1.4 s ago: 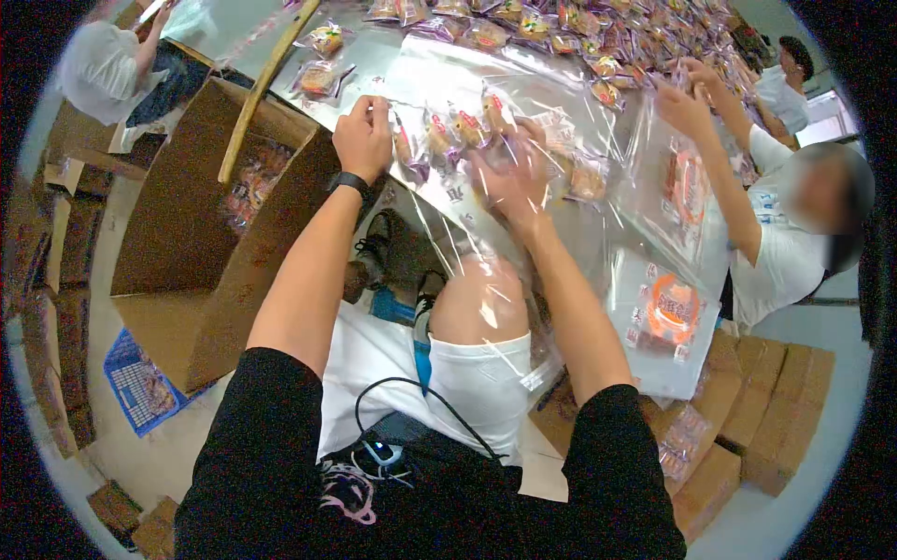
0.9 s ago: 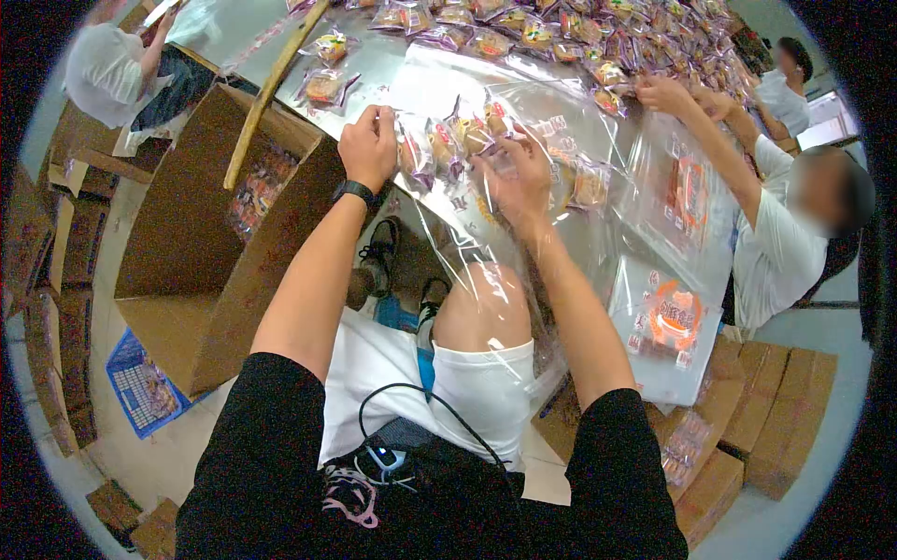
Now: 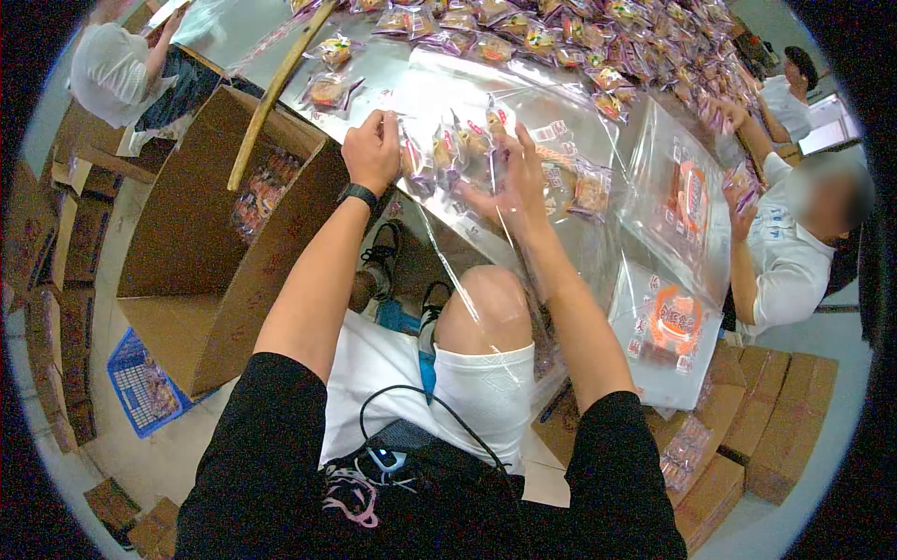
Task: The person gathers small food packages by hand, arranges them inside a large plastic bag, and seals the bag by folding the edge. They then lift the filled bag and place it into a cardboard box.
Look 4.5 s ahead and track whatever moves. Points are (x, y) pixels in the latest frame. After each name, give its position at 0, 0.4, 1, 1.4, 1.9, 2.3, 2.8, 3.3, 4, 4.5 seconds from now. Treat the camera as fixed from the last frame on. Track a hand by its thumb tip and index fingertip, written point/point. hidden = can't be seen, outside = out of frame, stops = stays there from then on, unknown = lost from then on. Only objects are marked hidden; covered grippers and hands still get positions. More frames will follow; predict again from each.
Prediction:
large clear printed plastic bag: (502, 227) (503, 224) (508, 218) (517, 213) (513, 207) (513, 208) (511, 204) (512, 204) (509, 204) (500, 206)
single purple-wrapped cake: (590, 190) (590, 190) (590, 190) (581, 181) (543, 143) (538, 142) (538, 142) (566, 160) (555, 139) (533, 126)
right hand: (463, 185)/(497, 134) (465, 178)/(505, 121) (525, 202)/(562, 157) (554, 192)/(590, 167) (573, 153)/(558, 137) (520, 169)/(548, 136) (537, 173)/(544, 135) (564, 157)/(579, 152) (543, 132)/(562, 130) (525, 148)/(550, 135)

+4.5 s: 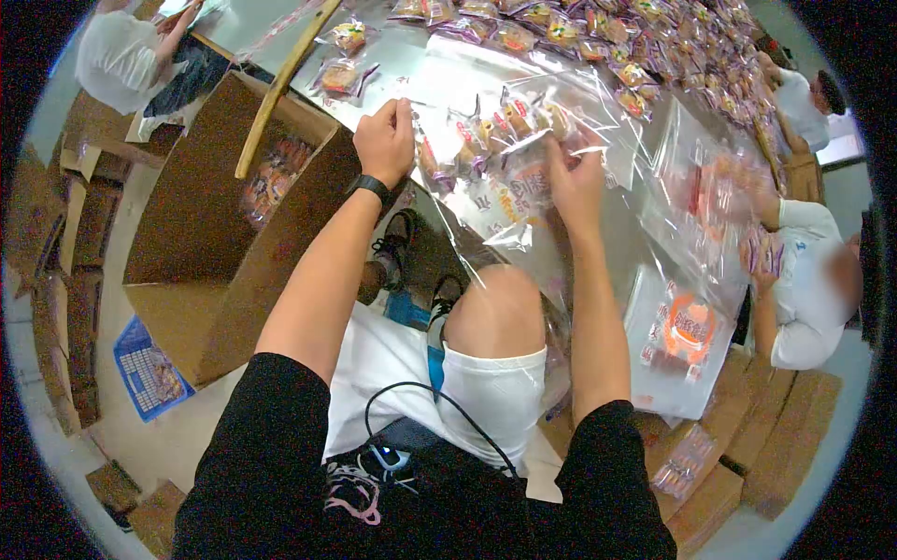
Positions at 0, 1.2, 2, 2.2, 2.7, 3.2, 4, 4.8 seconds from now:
large clear printed plastic bag: (519, 203) (523, 200) (539, 202) (533, 193) (527, 194) (533, 194) (510, 255) (510, 255)
bunch of purple-wrapped cakes: hidden hidden (635, 81) (635, 81) (622, 62) (720, 249) (512, 432) (501, 422)
left hand: (406, 99)/(405, 119) (404, 100)/(404, 118) (394, 97)/(403, 101) (396, 97)/(405, 106) (402, 102)/(408, 113) (399, 98)/(397, 102) (481, 403)/(461, 348) (468, 401)/(477, 366)
right hand: (547, 144)/(573, 131) (551, 151)/(560, 143) (668, 124)/(697, 100) (623, 96)/(662, 71) (621, 78)/(646, 62) (721, 266)/(714, 237) (543, 408)/(585, 368) (519, 381)/(563, 336)

